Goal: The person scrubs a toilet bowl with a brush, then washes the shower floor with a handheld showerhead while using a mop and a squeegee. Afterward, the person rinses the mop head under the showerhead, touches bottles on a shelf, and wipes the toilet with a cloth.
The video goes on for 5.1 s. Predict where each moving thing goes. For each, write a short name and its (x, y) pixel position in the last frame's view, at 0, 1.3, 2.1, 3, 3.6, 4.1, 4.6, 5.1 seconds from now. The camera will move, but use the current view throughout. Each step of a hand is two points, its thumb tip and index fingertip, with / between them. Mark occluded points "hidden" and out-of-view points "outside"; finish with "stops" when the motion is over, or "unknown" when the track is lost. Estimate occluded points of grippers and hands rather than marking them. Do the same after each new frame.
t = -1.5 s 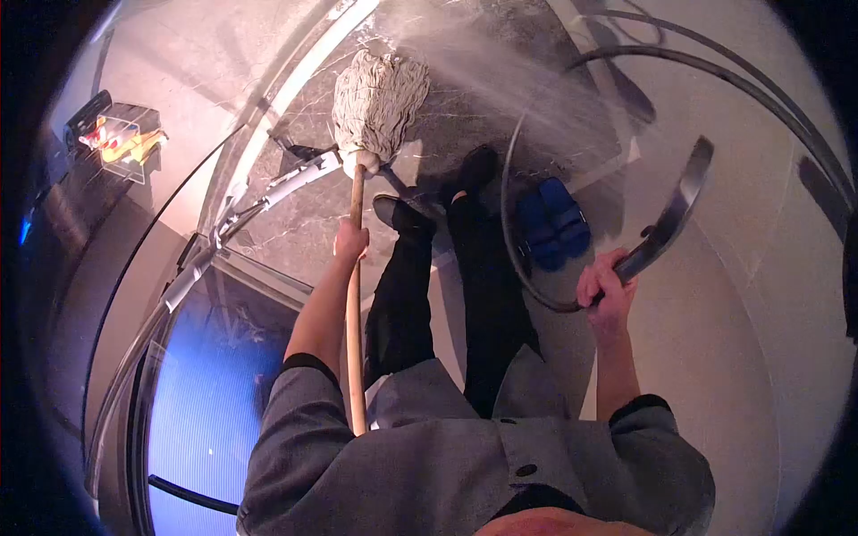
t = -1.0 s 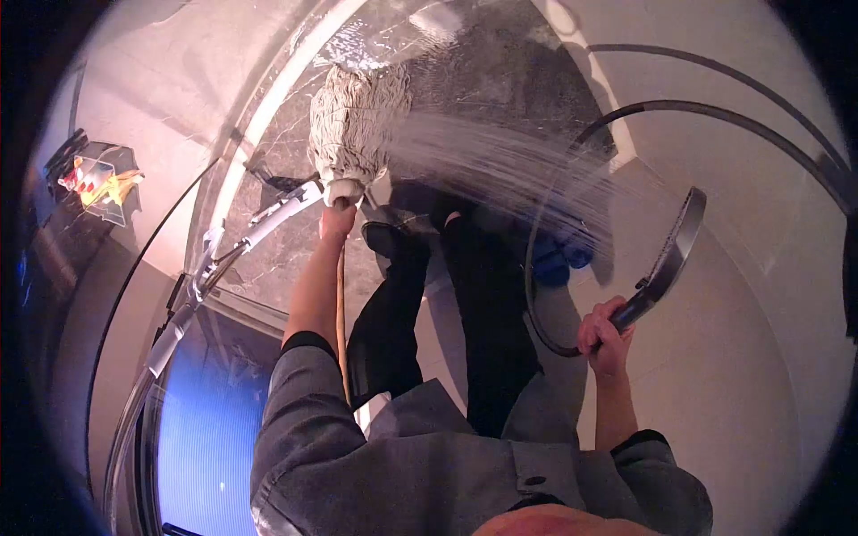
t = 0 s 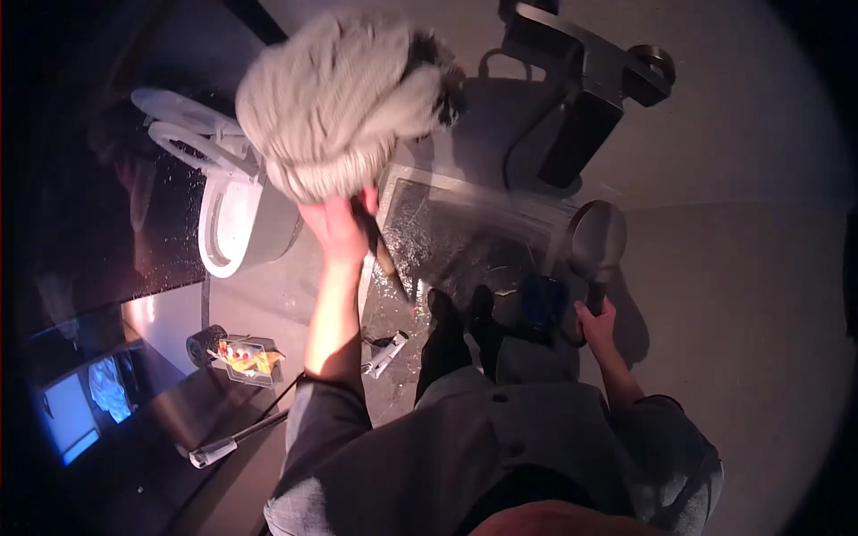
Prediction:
string mop with wooden handle: (338, 114) (404, 72) (404, 56) (466, 64) (485, 70) (518, 69) (445, 57) (438, 54)
handheld showerhead: (597, 244) (603, 252) (615, 245) (604, 235) (608, 235) (614, 227) (628, 235) (625, 240)
left hand: (329, 175)/(361, 175) (428, 112)/(431, 105) (394, 120)/(396, 124) (417, 115)/(420, 115) (398, 145)/(403, 149) (435, 143)/(431, 126) (415, 149)/(414, 139) (409, 105)/(413, 114)
right hand: (579, 301)/(584, 303) (575, 293)/(580, 296) (581, 290)/(585, 295) (574, 283)/(578, 286) (575, 282)/(579, 286) (577, 278)/(581, 282) (588, 282)/(593, 287) (586, 283)/(590, 288)

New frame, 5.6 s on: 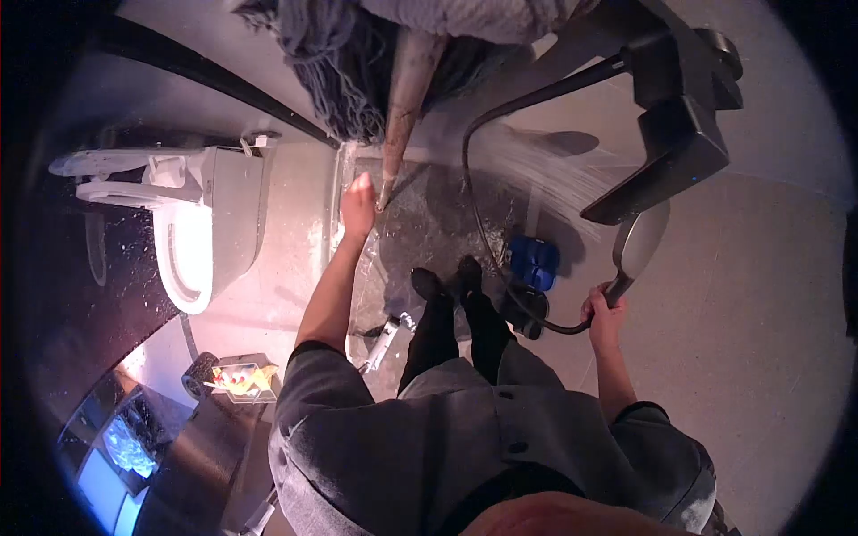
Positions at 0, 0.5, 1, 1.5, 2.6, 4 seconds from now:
string mop with wooden handle: (416, 29) (436, 34) (400, 31) (458, 46) (389, 31) (326, 59)
left hand: (368, 179)/(370, 186) (384, 129)/(384, 126) (352, 197)/(356, 206) (384, 127)/(379, 110) (373, 130)/(368, 121) (369, 176)/(370, 180)

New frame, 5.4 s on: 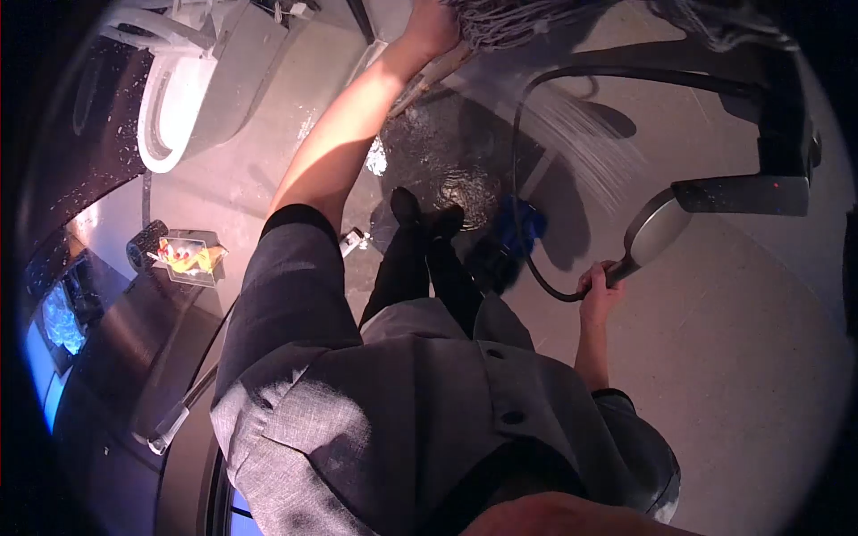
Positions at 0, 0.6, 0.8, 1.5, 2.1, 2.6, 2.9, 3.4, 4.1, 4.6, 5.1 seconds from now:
string mop with wooden handle: (503, 19) (612, 93) stops
handheld showerhead: (656, 232) (575, 200) (529, 192) (363, 305) (321, 356) (327, 374) (339, 407) (333, 481) (350, 508) (360, 502) (301, 438)
black-framed glass shower door: hidden (255, 491) (255, 491) (255, 491) outside outside (311, 513) (231, 491) stops
left hand: (470, 11)/outside (322, 181)/(334, 175) (296, 235)/(308, 211) (364, 437)/(361, 436) (369, 508)/(365, 505) (363, 500)/(362, 499) (349, 499)/(345, 496) (366, 487)/(358, 477) (384, 453)/(385, 449) (390, 462)/(390, 456) (396, 465)/(396, 463)
right hand: (596, 264)/(600, 268) (562, 254)/(570, 248) (542, 248)/(548, 235) (418, 333)/(413, 321) (361, 373)/(357, 366) (365, 377)/(357, 372) (369, 404)/(357, 396) (359, 483)/(349, 479) (366, 511)/(361, 509) (371, 504)/(364, 501) (342, 438)/(329, 435)

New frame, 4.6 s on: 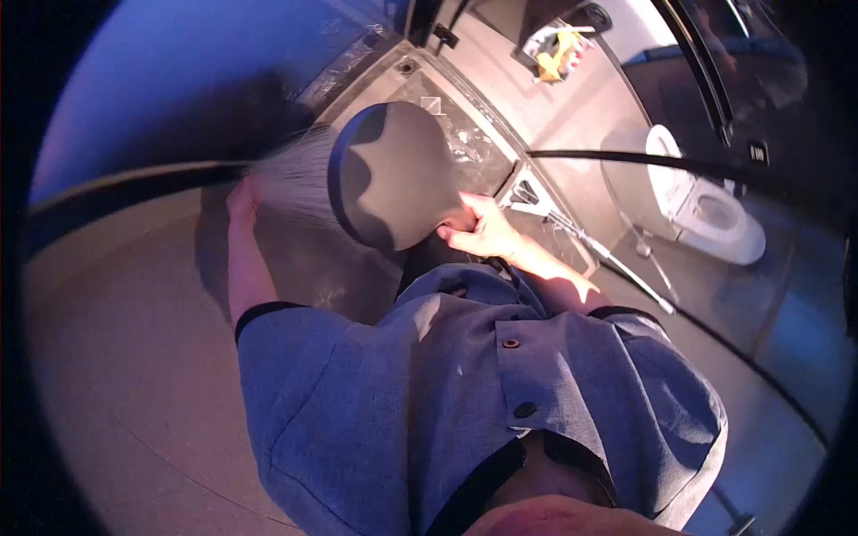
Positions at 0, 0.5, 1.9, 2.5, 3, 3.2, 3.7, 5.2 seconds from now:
handheld showerhead: (394, 178) (585, 206) (597, 387) (651, 324) (688, 253) (665, 196) hidden (618, 168)
long-handled squeegee: (590, 245) (590, 245) (606, 258) (587, 216) (450, 220) (434, 215) (442, 219) (433, 276)
left hand: (250, 177)/(255, 177) (269, 199)/(265, 196) (622, 282)/(620, 273) (631, 248)/(626, 246) (464, 227)/(456, 236) (438, 220)/(427, 225) (448, 229)/(436, 229) (461, 331)/(453, 312)
right hand: (442, 232)/(441, 213) (574, 257)/(579, 244) (582, 377)/(582, 380) (623, 346)/(624, 349) (639, 268)/(646, 265) (620, 232)/(629, 227) unknown

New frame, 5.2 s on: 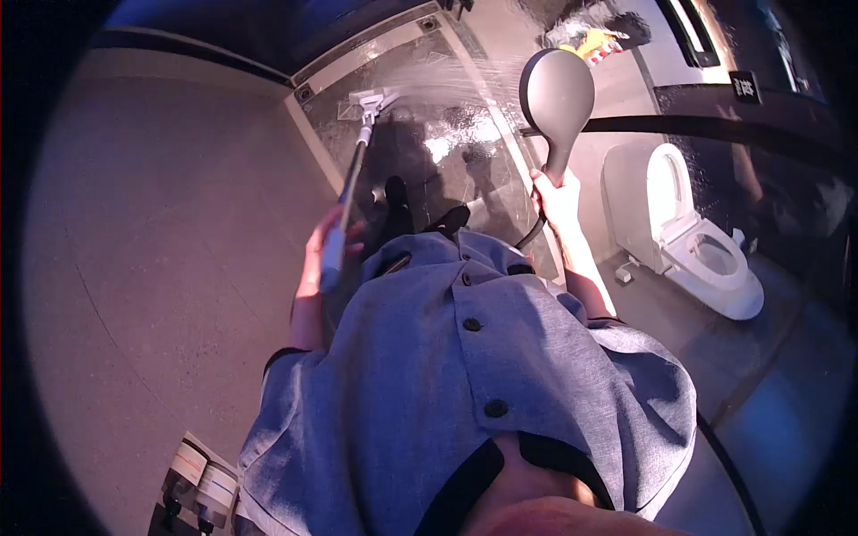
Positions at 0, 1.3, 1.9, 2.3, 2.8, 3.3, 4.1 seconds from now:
handheld showerhead: (558, 99) (548, 88) (556, 95) (561, 98) (561, 92) (555, 105) (500, 100)
long-handled squeegee: (350, 185) (384, 210) (361, 215) (341, 213) (369, 204) (369, 183) (402, 226)
left hand: (341, 230)/(344, 213) (386, 236)/(387, 245) (363, 250)/(353, 244) (334, 242)/(336, 243) (367, 203)/(374, 212) (371, 164)/(376, 174) (396, 244)/(411, 250)
right hand: (533, 173)/(540, 179) (526, 170)/(533, 177) (530, 169)/(536, 176) (529, 170)/(535, 178) (528, 170)/(534, 179) (520, 170)/(523, 180) (479, 156)/(481, 157)

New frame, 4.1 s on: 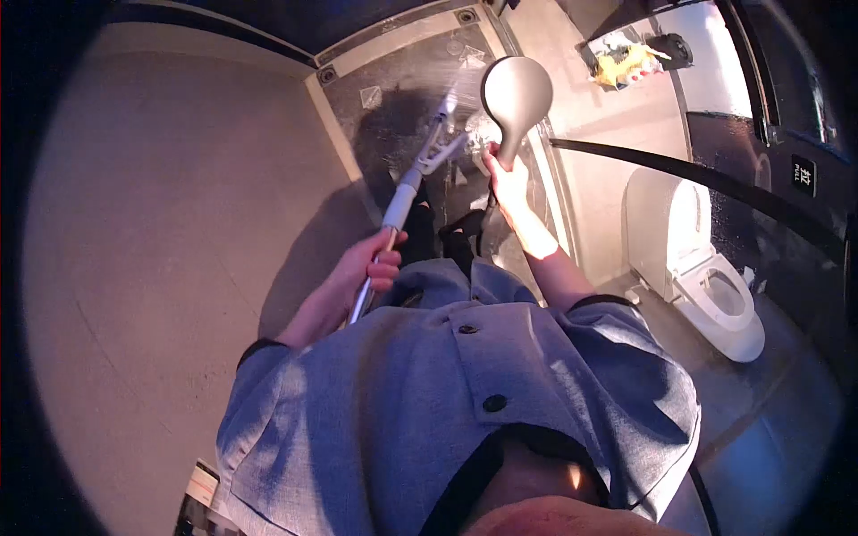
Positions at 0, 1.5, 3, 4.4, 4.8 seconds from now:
handheld showerhead: (516, 99) (544, 124) (608, 316) (596, 348) (606, 340)
long-handled squeegee: (397, 214) (454, 215) (686, 27) (247, 98) (325, 85)
black-framed glass shower door: (704, 87) (704, 87) (699, 41) outside outside
left hand: (388, 232)/(403, 239) (447, 215)/(455, 234) (683, 45)/(731, 75) (199, 97)/(224, 73) (308, 91)/(328, 68)
right hand: (489, 154)/(491, 155) (500, 196)/(505, 192) (570, 320)/(567, 322) (558, 345)/(555, 349) (568, 337)/(564, 340)

